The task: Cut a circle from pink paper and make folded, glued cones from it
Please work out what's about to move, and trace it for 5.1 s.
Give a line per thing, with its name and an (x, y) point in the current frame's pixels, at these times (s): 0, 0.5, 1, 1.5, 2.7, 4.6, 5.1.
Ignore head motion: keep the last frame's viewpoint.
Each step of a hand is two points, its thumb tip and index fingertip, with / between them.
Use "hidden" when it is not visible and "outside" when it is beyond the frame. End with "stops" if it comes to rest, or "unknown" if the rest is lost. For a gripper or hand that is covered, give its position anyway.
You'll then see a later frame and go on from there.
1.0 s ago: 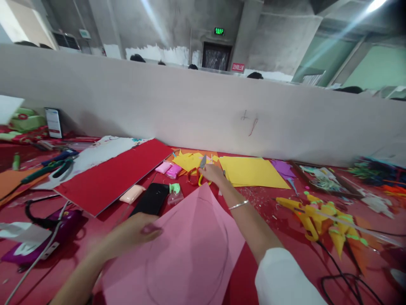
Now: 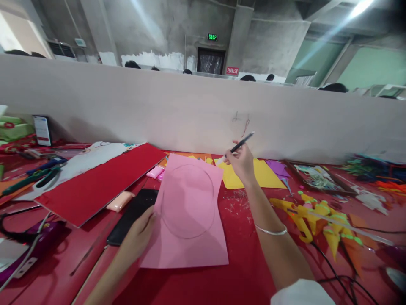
pink paper sheet with drawn circle: (187, 210) (204, 238) (204, 238) (204, 238) (204, 238) (208, 235) (189, 200)
red and yellow scissors: (193, 173) (193, 173) (193, 173) (193, 173) (193, 173) (205, 139) (246, 136)
black pen: (238, 146) (228, 216) (322, 218) (218, 240) (196, 268) hidden hidden
translucent pen cap: (220, 161) (214, 247) (208, 289) (200, 238) (187, 268) hidden hidden
left hand: (155, 213)/(160, 204) (219, 246)/(222, 255) (212, 272)/outside (200, 239)/(206, 237) (185, 250)/(193, 265) (190, 216)/(192, 221) unknown
right hand: (227, 150)/(232, 142) (223, 217)/(219, 228) (316, 210)/(310, 223) (223, 243)/(232, 248) (197, 273)/(206, 265) (198, 146)/(202, 152) (234, 151)/(231, 151)

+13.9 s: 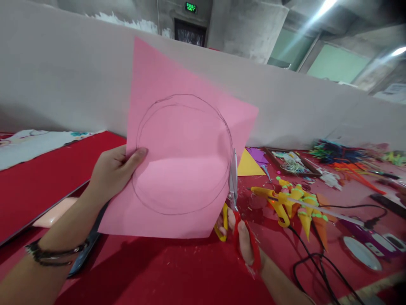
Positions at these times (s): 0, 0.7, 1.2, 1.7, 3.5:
pink paper sheet with drawn circle: (181, 156) (184, 159) (183, 159) (180, 161) (172, 168)
left hand: (143, 151)/(143, 161) (149, 154)/(149, 163) (149, 154)/(151, 161) (146, 154)/(147, 162) (145, 160)/(143, 168)

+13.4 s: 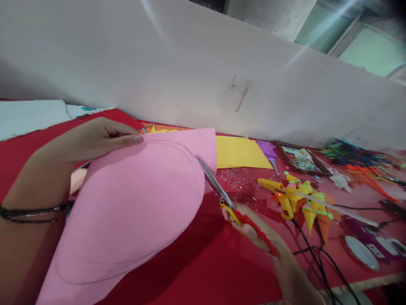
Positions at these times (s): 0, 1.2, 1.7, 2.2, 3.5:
pink paper sheet with drawn circle: hidden (188, 189) (185, 167) (169, 148) (139, 151)

